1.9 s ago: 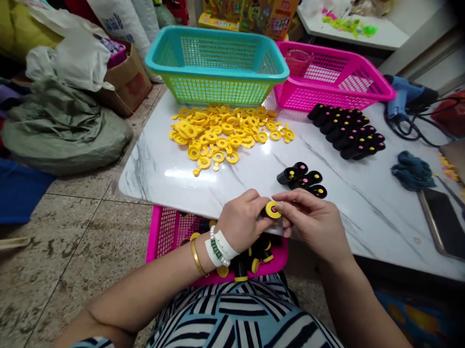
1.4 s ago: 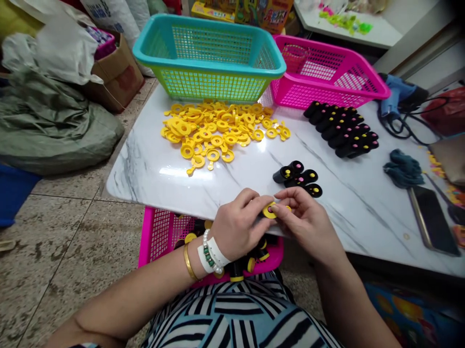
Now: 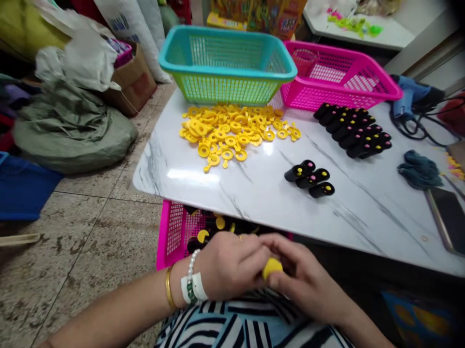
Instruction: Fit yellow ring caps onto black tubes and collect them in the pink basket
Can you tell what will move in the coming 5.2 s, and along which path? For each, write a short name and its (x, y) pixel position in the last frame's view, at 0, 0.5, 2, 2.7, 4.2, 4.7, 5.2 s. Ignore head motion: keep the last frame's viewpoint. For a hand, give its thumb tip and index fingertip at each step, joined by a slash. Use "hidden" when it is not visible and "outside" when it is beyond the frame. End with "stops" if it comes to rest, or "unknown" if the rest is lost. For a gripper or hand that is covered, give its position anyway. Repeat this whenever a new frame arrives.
black tube with yellow center: (294, 174) (294, 174) (277, 182) (266, 201) (268, 202) (272, 216) hidden
yellow ring cap: (213, 159) (217, 163) (266, 253) (275, 201) (277, 199) (277, 213) hidden
left hand: (281, 280)/(271, 253) (218, 170)/(217, 167) (278, 190)/(278, 180) (277, 207)/(274, 199) (280, 209)/(275, 198) (280, 217)/(278, 200) (264, 293)/(263, 255)
right hand: (262, 270)/(254, 248) (266, 250)/(261, 234) (271, 252)/(265, 255) (276, 197)/(277, 195) (294, 194)/(286, 191) (274, 213)/(271, 196) (250, 266)/(253, 263)

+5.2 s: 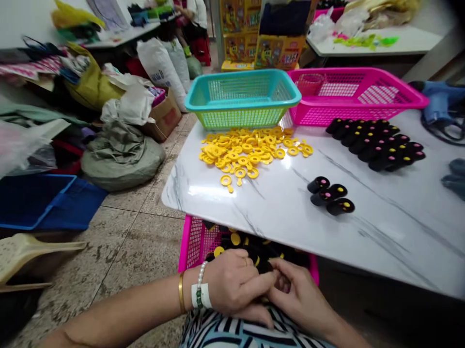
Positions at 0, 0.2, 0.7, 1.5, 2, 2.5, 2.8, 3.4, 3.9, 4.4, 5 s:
black tube with pink center: (322, 197) (322, 197) (322, 197) (306, 207) (286, 218) (285, 219) (285, 219) (287, 219) (290, 261) (263, 259) hidden
yellow ring cap: (226, 180) (226, 180) (298, 226) (339, 234) (293, 217) (291, 218) (292, 218) (291, 216) (291, 266) (261, 267) hidden
yellow ring cap: (240, 173) (240, 173) (240, 173) (240, 173) (240, 173) (240, 173) (240, 173) (240, 173) (240, 173) (241, 173) (265, 204)
left hand: (278, 312)/(276, 270) (239, 203)/(235, 187) (285, 222)/(286, 226) (306, 213)/(302, 205) (290, 227)/(287, 219) (294, 228)/(290, 219) (297, 219)/(299, 216) (292, 215)/(296, 228) (285, 279)/(300, 247) (242, 180)/(241, 172) (282, 209)/(287, 208)
right hand: (266, 284)/(269, 281) (261, 263)/(267, 259) (305, 257)/(312, 230) (341, 234)/(343, 237) (293, 211)/(302, 215) (292, 211)/(304, 216) (306, 203)/(301, 212) (288, 214)/(294, 216) (284, 271)/(279, 240) (260, 271)/(253, 249) (279, 235)/(285, 212)

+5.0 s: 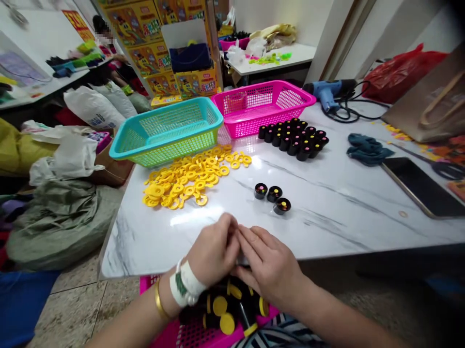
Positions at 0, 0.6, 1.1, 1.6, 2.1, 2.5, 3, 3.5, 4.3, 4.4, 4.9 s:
black tube with pink center: (260, 190) (234, 220) (234, 239) (227, 242) (231, 242) (233, 248) (242, 341) hidden hidden hidden hidden
black tube with yellow center: (274, 194) (274, 194) (274, 194) (274, 194) (274, 194) (274, 194) (274, 194) (274, 194) (274, 194) (274, 194) (242, 228)
yellow ring cap: (216, 234) (257, 278) (237, 238) (235, 236) (238, 238) (241, 247) outside hidden hidden hidden hidden
yellow ring cap: (201, 200) (201, 200) (201, 200) (201, 200) (201, 200) (201, 200) (201, 200) (222, 212) (294, 240) (291, 242) (274, 246)
left hand: (232, 233)/(236, 232) (234, 229)/(237, 216) (237, 247)/(238, 237) (237, 242)/(243, 243) (241, 250)/(242, 243) (239, 253)/(240, 240) (208, 258)/(207, 240) (223, 218)/(225, 217) (267, 208)/(269, 199) (263, 200)/(270, 178) (248, 235)/(251, 222)
right hand: (236, 264)/(236, 236) (255, 279)/(251, 281) (229, 230)/(235, 230) (229, 232)/(235, 234) (234, 229)/(238, 234) (233, 250)/(235, 241) outside (247, 290)/(233, 276) (293, 245)/(291, 242) (293, 245)/(290, 244) (277, 247)/(274, 238)

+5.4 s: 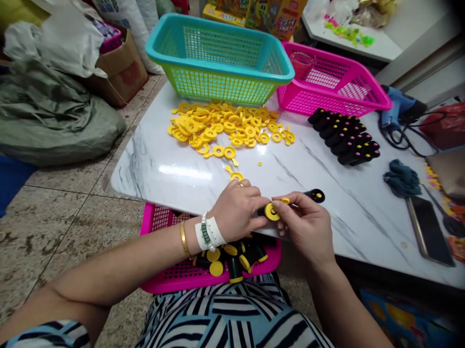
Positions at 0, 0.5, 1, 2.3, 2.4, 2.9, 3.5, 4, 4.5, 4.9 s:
black tube with yellow center: (263, 211) (261, 209) (264, 212) (272, 260) (262, 276) hidden hidden hidden hidden hidden
black tube with yellow center: (314, 196) (314, 196) (314, 196) (314, 196) (314, 196) (314, 196) (311, 193) (265, 201) (264, 205) (265, 206)
yellow ring cap: (272, 211) (271, 210) (271, 209) (284, 264) (273, 272) hidden hidden hidden hidden hidden
yellow ring cap: (237, 178) (237, 178) (237, 178) (237, 178) (237, 178) (233, 181) (307, 223) (297, 205) (274, 207) (275, 206)
left hand: (273, 219)/(268, 210) (278, 219)/(273, 215) (276, 218)/(275, 222) (289, 278)/(272, 258) (282, 302)/(267, 269) (247, 190)/(246, 190) (311, 205)/(316, 187) (270, 212)/(271, 198) (273, 218)/(266, 205) (273, 217)/(263, 208)
right hand: (273, 203)/(275, 205) (276, 204)/(277, 207) (269, 206)/(271, 204) (285, 264)/(257, 243) (259, 278)/(249, 255) (253, 262)/(255, 237) (320, 225)/(320, 224) (316, 207)/(300, 200) (273, 205)/(267, 191) (271, 200)/(278, 203)

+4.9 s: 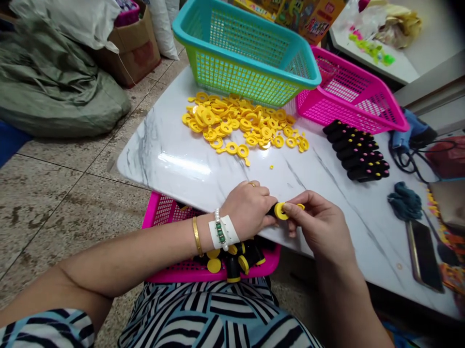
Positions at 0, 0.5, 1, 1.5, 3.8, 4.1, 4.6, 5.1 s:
left hand: (280, 223)/(270, 212) (275, 220)/(270, 212) (292, 213)/(290, 222) (288, 220)/(284, 204) (331, 226)/(331, 215) (351, 182)/(347, 149) (358, 181)/(350, 141) (359, 182)/(352, 144)
right hand: (283, 206)/(289, 209) (281, 204)/(290, 208) (287, 204)/(289, 201) (288, 206)/(290, 208) outside/(452, 189) (424, 145)/(403, 146) (405, 141)/(375, 146) (404, 144)/(375, 149)

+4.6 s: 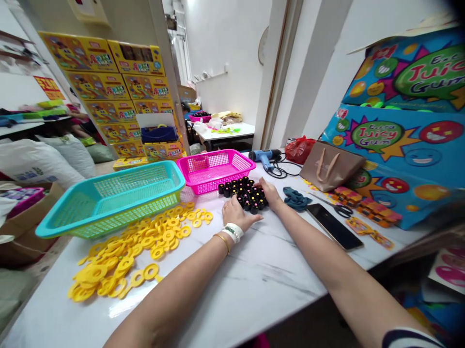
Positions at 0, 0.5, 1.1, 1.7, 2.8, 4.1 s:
bunch of black tubes: (251, 197) (251, 200) (251, 200) (249, 201) (252, 204) (240, 232)
left hand: (260, 216)/(237, 195) (262, 216)/(240, 196) (261, 214)/(238, 198) (259, 217)/(237, 190) (262, 220)/(243, 196) (251, 252)/(229, 217)
right hand: (259, 177)/(255, 185) (257, 183)/(254, 189) (254, 185)/(252, 191) (251, 188)/(248, 192) (248, 192)/(247, 191) (235, 218)/(232, 214)

